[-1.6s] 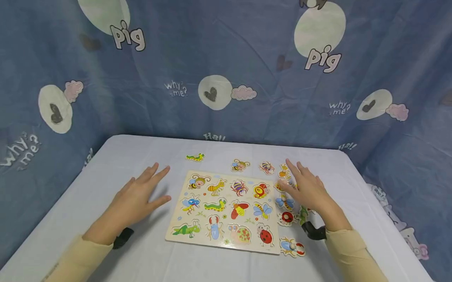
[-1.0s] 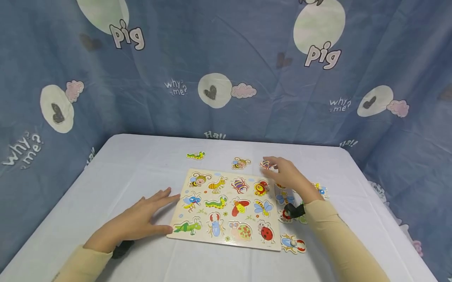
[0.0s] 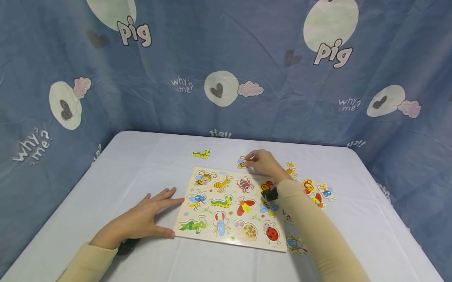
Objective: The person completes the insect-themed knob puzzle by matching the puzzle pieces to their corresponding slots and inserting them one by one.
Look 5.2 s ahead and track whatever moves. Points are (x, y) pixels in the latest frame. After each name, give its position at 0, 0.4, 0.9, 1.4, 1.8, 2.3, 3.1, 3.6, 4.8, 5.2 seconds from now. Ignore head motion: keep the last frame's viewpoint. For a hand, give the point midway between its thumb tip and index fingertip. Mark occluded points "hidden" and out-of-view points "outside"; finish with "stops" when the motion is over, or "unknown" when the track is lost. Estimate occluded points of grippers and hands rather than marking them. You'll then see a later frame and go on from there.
bee puzzle piece: (244, 162) (244, 162) (244, 163) (243, 164) (244, 163) (238, 162) (225, 166) (218, 170) (204, 176) (202, 176)
right hand: (238, 161) (237, 161) (238, 162) (238, 163) (239, 162) (232, 162) (220, 165) (213, 168) (199, 176) (197, 176)

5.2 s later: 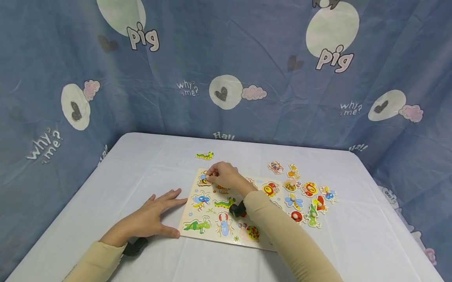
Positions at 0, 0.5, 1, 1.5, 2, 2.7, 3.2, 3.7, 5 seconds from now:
right hand: (201, 177) (200, 179) (200, 179) (199, 179) (200, 179) (212, 168) (231, 161) (247, 162) (275, 165)

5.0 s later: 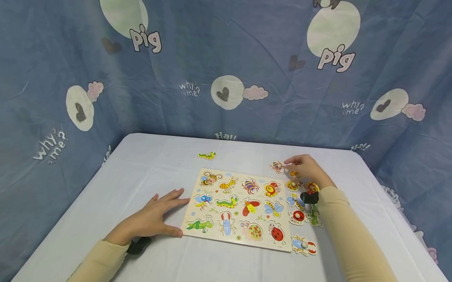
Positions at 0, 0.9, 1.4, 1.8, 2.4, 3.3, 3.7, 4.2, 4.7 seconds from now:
right hand: (277, 165) (286, 170) stops

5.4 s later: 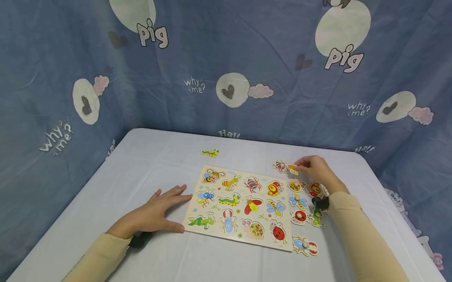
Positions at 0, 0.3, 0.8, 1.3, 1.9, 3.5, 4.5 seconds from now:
orange ant puzzle piece: (294, 168) (285, 168) (272, 170) (257, 172) (241, 177) (229, 183) (229, 183)
right hand: (287, 167) (279, 167) (265, 168) (251, 171) (236, 175) (223, 182) (222, 183)

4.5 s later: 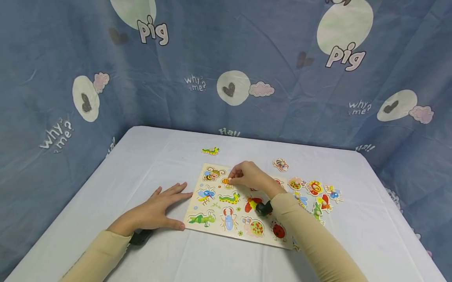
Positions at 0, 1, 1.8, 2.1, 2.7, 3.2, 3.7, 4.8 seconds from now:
right hand: (223, 181) (247, 167) (271, 161) (275, 163) (275, 164) (274, 164) (274, 164) (271, 165)

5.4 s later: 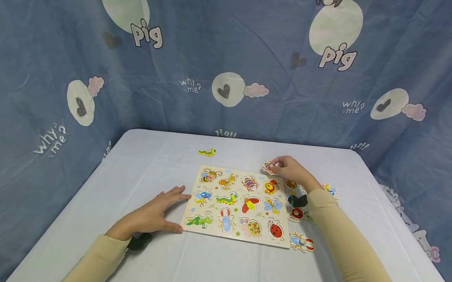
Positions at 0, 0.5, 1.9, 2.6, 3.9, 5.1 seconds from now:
striped spider puzzle piece: (269, 168) (264, 170) (250, 181) stops
right hand: (263, 167) (258, 169) (244, 180) stops

